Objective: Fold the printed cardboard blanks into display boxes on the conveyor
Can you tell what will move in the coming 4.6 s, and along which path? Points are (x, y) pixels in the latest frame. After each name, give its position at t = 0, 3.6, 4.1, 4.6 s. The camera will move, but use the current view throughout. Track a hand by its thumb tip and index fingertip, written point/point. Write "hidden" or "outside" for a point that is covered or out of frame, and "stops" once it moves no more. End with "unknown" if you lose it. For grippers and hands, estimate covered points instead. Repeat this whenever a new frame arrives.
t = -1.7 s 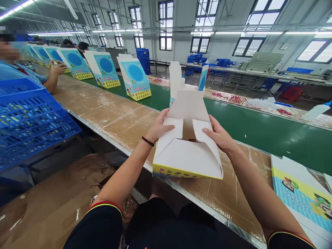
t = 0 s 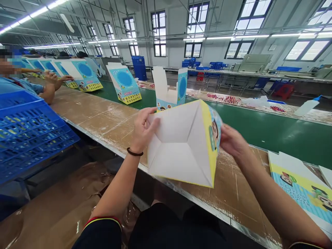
printed cardboard display box: (184, 142) (170, 99) stops
printed cardboard display box: (302, 190) (195, 125) (194, 132) (210, 146)
left hand: (157, 118)/(156, 110) (147, 98)/(146, 97) (160, 115)/(168, 102) (185, 123)/(187, 114)
right hand: (217, 127)/(213, 129) (240, 135)/(243, 136) (235, 145)/(236, 113) (203, 142)/(202, 144)

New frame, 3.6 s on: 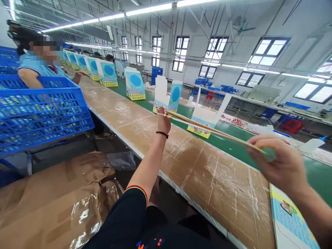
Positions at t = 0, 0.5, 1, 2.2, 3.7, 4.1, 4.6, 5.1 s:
printed cardboard display box: (213, 131) (211, 137) (217, 154) (214, 170) (206, 168) (206, 169) (207, 166) (206, 151)
left hand: (168, 104)/(165, 103) (181, 120)/(187, 111) (197, 132)/(198, 125) (221, 156)/(219, 130) (192, 152)/(193, 152) (192, 155)/(193, 149) (186, 144)/(186, 136) (173, 133)/(173, 127)
right hand: (246, 147)/(248, 149) (240, 156)/(244, 131) (211, 151)/(208, 153) (202, 171)/(193, 171) (206, 154)/(202, 140) (202, 153)/(201, 136) (218, 138)/(212, 133) unknown

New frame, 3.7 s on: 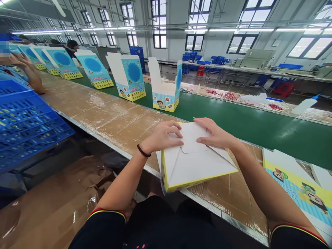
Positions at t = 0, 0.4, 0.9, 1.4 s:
printed cardboard display box: (195, 158) (195, 158) (196, 154) (193, 139)
left hand: (180, 142)/(181, 140) (181, 144)/(181, 138) (172, 134)/(172, 124) (154, 125)/(154, 118)
right hand: (195, 140)/(191, 125) (192, 139)/(189, 121) (207, 120)/(202, 115) unknown

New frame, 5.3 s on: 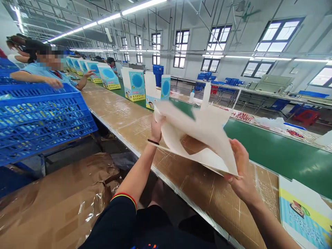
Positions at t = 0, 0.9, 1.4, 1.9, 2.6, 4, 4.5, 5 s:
printed cardboard display box: (196, 138) (214, 152) (208, 155) (213, 152) (210, 156) (200, 152) (237, 122) (243, 125)
left hand: (168, 115)/(165, 109) (180, 128)/(189, 123) (195, 139)/(189, 129) (187, 137)/(186, 127) (193, 147)/(193, 132) (187, 133)/(187, 125) (187, 159)/(188, 154) (185, 158)/(187, 153)
right hand: (225, 172)/(230, 140) (203, 157)/(202, 161) (202, 153)/(199, 155) (232, 130)/(229, 126) (209, 150)/(206, 136) (223, 150)/(214, 150) (237, 128)/(237, 118) (231, 136)/(232, 125)

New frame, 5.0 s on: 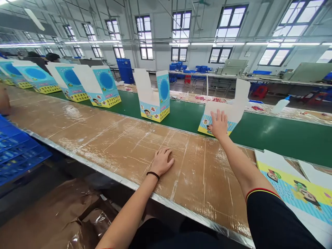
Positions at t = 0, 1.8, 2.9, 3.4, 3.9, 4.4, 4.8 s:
printed cardboard display box: (220, 118) (169, 107) stops
printed cardboard display box: (296, 188) hidden hidden hidden hidden (193, 169) (195, 173)
left hand: (172, 159)/(173, 153) (177, 148)/(174, 140) (148, 120)/(154, 101) (177, 130)/(179, 128) (171, 134)/(174, 125) (180, 138)/(170, 125) (173, 139)/(170, 125)

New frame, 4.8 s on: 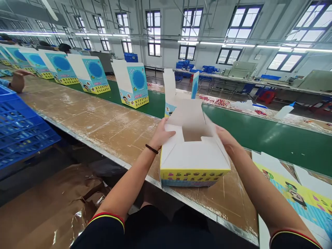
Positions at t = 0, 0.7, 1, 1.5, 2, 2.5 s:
printed cardboard display box: (193, 149) (194, 156) (194, 157) (194, 155) (185, 156) (216, 124)
left hand: (175, 133)/(173, 119) (177, 139)/(180, 137) (179, 147)/(181, 129) (187, 143)/(184, 126) (176, 138)/(176, 128) (165, 137)/(164, 130)
right hand: (206, 124)/(204, 121) (195, 138)/(193, 126) (194, 142)/(191, 127) (207, 119)/(203, 121) (198, 152)/(193, 153) (229, 115)/(234, 105)

